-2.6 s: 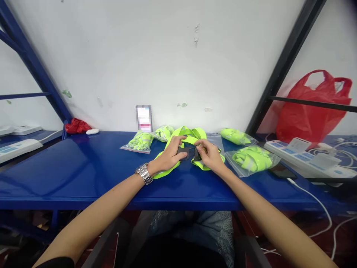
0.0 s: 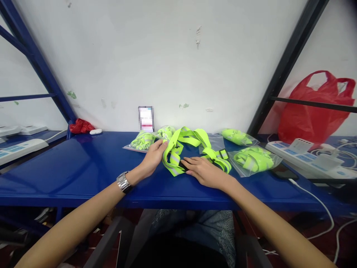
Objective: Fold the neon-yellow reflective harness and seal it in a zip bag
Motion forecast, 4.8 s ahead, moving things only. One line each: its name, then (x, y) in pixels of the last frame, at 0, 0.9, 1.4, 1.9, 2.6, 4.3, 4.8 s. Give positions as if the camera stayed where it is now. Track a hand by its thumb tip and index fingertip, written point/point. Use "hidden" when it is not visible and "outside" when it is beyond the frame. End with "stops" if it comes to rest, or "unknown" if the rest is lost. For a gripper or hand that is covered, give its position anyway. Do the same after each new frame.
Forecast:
neon-yellow reflective harness: (192, 150) (194, 152) (189, 155) (190, 152) (187, 152) (174, 126) (192, 92)
clear zip bag: (216, 142) (216, 142) (216, 142) (216, 142) (216, 142) (213, 150) (217, 151)
left hand: (169, 141)/(169, 147) (184, 179)/(187, 168) (172, 156)/(173, 149) (178, 156)/(172, 154) (161, 175)/(177, 164) (166, 107)/(162, 101) outside/(191, 29)
right hand: (187, 172)/(179, 162) (219, 169)/(216, 170) (216, 176)/(208, 163) (196, 158)/(194, 160) (184, 180)/(180, 166) (218, 159)/(216, 155) (224, 26)/(209, 5)

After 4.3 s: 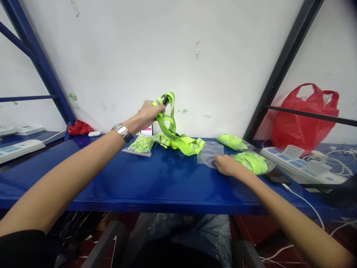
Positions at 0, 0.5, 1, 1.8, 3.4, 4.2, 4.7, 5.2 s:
neon-yellow reflective harness: (173, 130) (191, 101) (193, 98) (186, 162) (191, 157) (190, 157) (189, 151) (196, 155)
left hand: (166, 112)/(162, 107) (177, 9)/(192, 49) (193, 38)/(190, 46) (182, 197)/(185, 184) (184, 172)/(180, 170) (177, 167)/(168, 166) (176, 157)/(175, 169) (180, 169)/(184, 170)
right hand: (216, 163)/(213, 159) (219, 50)/(207, 31) (208, 48)/(215, 38) (197, 203)/(191, 180) (222, 158)/(226, 145) (193, 179)/(195, 167) (193, 171)/(190, 157) (188, 182)/(186, 171)

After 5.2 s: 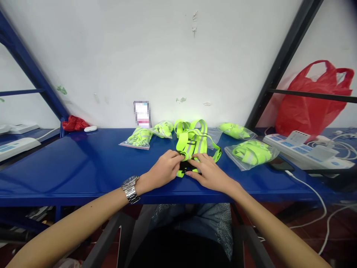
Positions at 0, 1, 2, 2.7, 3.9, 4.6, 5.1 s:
neon-yellow reflective harness: (195, 146) (195, 145) (192, 148) (196, 150) (187, 151) (186, 149) (183, 153)
left hand: (179, 161)/(183, 161) (189, 173)/(187, 167) (189, 168)/(185, 171) (193, 169)/(191, 166) (183, 159)/(183, 155) (187, 173)/(189, 163) (174, 178)/(179, 167)
right hand: (187, 173)/(185, 163) (206, 147)/(206, 147) (203, 168)/(199, 171) (201, 164)/(201, 164) (193, 158)/(197, 168) (200, 148)/(196, 142) (204, 148)/(208, 152)

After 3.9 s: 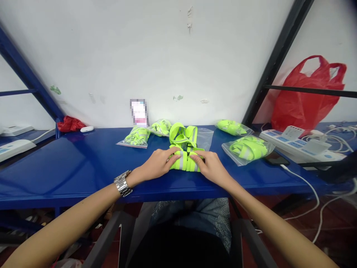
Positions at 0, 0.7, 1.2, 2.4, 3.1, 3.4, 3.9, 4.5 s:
neon-yellow reflective harness: (185, 149) (184, 146) (181, 151) (189, 152) (189, 153) (187, 156) (183, 157) (181, 157)
left hand: (181, 157)/(181, 153) (185, 170)/(187, 160) (172, 175)/(178, 165) (187, 156)/(184, 160) (188, 172)/(185, 159) (186, 160)/(176, 164) (178, 150)/(174, 149) (176, 170)/(175, 156)
right hand: (191, 155)/(195, 165) (198, 146)/(194, 139) (202, 145)/(206, 149) (198, 153)/(200, 163) (197, 172)/(197, 160) (197, 157)/(198, 160) (191, 152)/(193, 151) (190, 169)/(190, 164)

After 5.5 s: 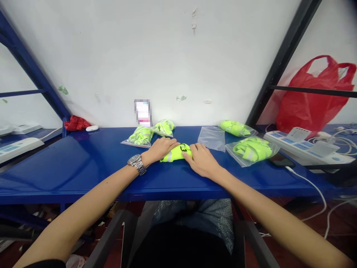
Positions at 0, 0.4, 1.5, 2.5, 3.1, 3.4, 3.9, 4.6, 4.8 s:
neon-yellow reflective harness: (177, 153) (180, 153) (184, 137) (192, 141) (197, 143) (229, 134) (262, 137) (245, 134) (237, 134)
clear zip bag: (212, 138) (212, 138) (212, 138) (212, 138) (212, 138) (212, 138) (205, 147) (191, 149) (181, 152)
left hand: (179, 144)/(173, 148) (182, 167)/(178, 150) (193, 144)/(183, 130) (192, 151)/(190, 131) (198, 159)/(199, 133) (201, 125)/(202, 115) (200, 147)/(184, 155) (214, 156)/(206, 123) (208, 157)/(203, 120)
right hand: (184, 152)/(189, 151) (183, 161)/(183, 147) (187, 135)/(180, 126) (189, 135)/(188, 135) (194, 143)/(192, 138) (231, 133)/(231, 128) (261, 136)/(268, 131) (243, 133)/(250, 128) (237, 133)/(242, 128)

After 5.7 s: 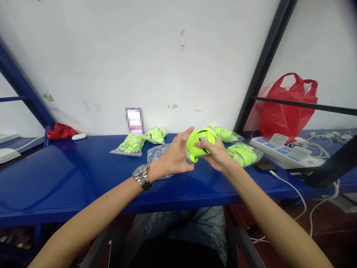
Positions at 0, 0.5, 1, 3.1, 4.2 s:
neon-yellow reflective harness: (201, 144) (201, 147) (199, 148) (177, 160) (176, 157)
clear zip bag: (162, 158) (164, 161) (164, 155) (173, 160) (175, 155)
left hand: (193, 162)/(193, 128) (196, 164)/(200, 130) (193, 160)/(201, 137) (189, 171)/(190, 148) (177, 132)/(183, 135)
right hand: (196, 144)/(197, 138) (193, 152)/(193, 143) (192, 149)/(193, 145) (193, 166)/(196, 166) (188, 141)/(189, 142)

